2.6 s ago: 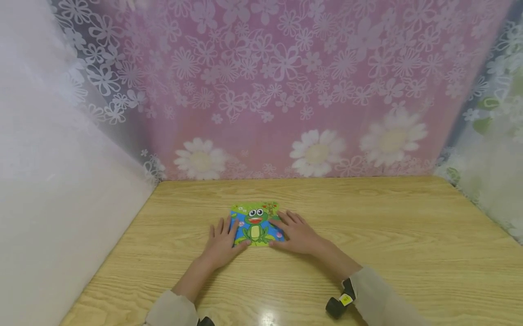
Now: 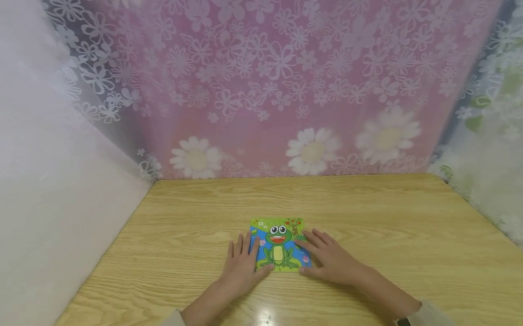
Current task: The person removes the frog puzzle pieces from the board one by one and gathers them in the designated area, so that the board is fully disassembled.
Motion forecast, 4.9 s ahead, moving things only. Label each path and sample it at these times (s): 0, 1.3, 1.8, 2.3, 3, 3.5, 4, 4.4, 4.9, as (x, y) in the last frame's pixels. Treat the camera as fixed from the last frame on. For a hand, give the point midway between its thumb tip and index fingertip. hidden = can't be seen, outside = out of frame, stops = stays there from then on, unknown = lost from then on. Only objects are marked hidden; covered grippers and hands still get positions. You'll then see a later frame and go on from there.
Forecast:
green and blue corner puzzle piece: (261, 226) (260, 227) (260, 227) (260, 226) (261, 226) (263, 226) (262, 226) (272, 225) (300, 223)
left hand: (271, 249) (265, 242) stops
right hand: (303, 253) (267, 225) (267, 225) (267, 224) (267, 227) (267, 227) (267, 226) (276, 223) (304, 220)

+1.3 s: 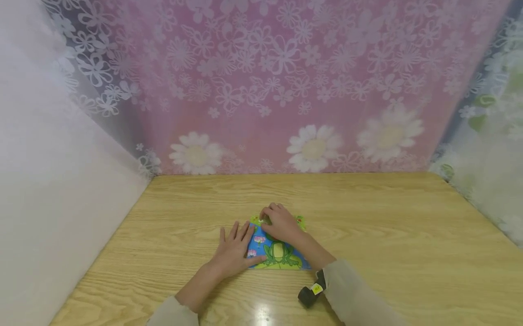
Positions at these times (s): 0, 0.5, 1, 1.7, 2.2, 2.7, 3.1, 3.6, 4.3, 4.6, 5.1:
green and blue corner puzzle piece: (261, 224) (261, 224) (260, 223) (262, 223) (263, 223) (262, 223) (273, 222) (301, 220) (317, 223) stops
right hand: (267, 222) (267, 222) (267, 222) (267, 224) (267, 224) (267, 223) (276, 221) (305, 217) (323, 221) stops

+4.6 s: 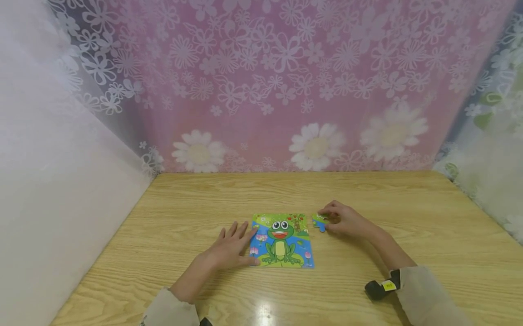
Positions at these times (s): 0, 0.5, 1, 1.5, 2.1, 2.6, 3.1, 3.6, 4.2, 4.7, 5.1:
frog eyes puzzle piece: (280, 224) (280, 224) (280, 224) (280, 224) (278, 224) (280, 224) (280, 223) (280, 223) (292, 217) (315, 217) (334, 217)
right hand: (325, 221) (326, 220) (325, 217) (301, 218) (286, 221) (285, 220) (284, 223) (284, 223) (296, 216) (321, 216) (341, 216)

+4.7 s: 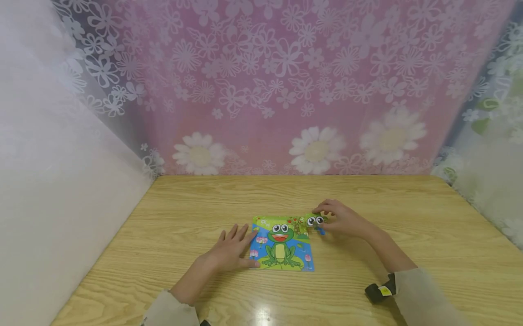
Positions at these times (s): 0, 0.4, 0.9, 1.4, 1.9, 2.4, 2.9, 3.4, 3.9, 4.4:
frog eyes puzzle piece: (315, 220) (334, 220) (345, 221) stops
right hand: (320, 219) (340, 219) (351, 221) (349, 224) (349, 225) (348, 224) (324, 218) (300, 224) stops

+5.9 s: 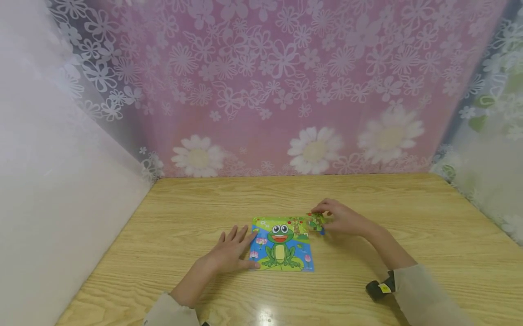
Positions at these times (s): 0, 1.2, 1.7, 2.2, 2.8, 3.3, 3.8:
fruit tree puzzle piece: (315, 221) (364, 222) stops
right hand: (321, 218) (370, 220) (370, 224) (369, 224) (369, 222) (345, 217) (307, 225)

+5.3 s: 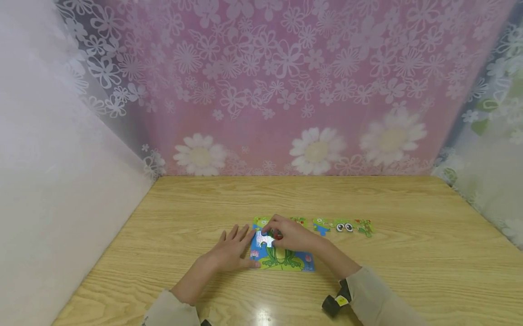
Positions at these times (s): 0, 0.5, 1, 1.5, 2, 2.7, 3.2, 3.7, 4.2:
blue lotus puzzle piece: (264, 239) (263, 239) (263, 239) (276, 234) (304, 232) (327, 242) stops
right hand: (273, 238) (274, 238) (274, 238) (287, 233) (314, 229) (336, 239) stops

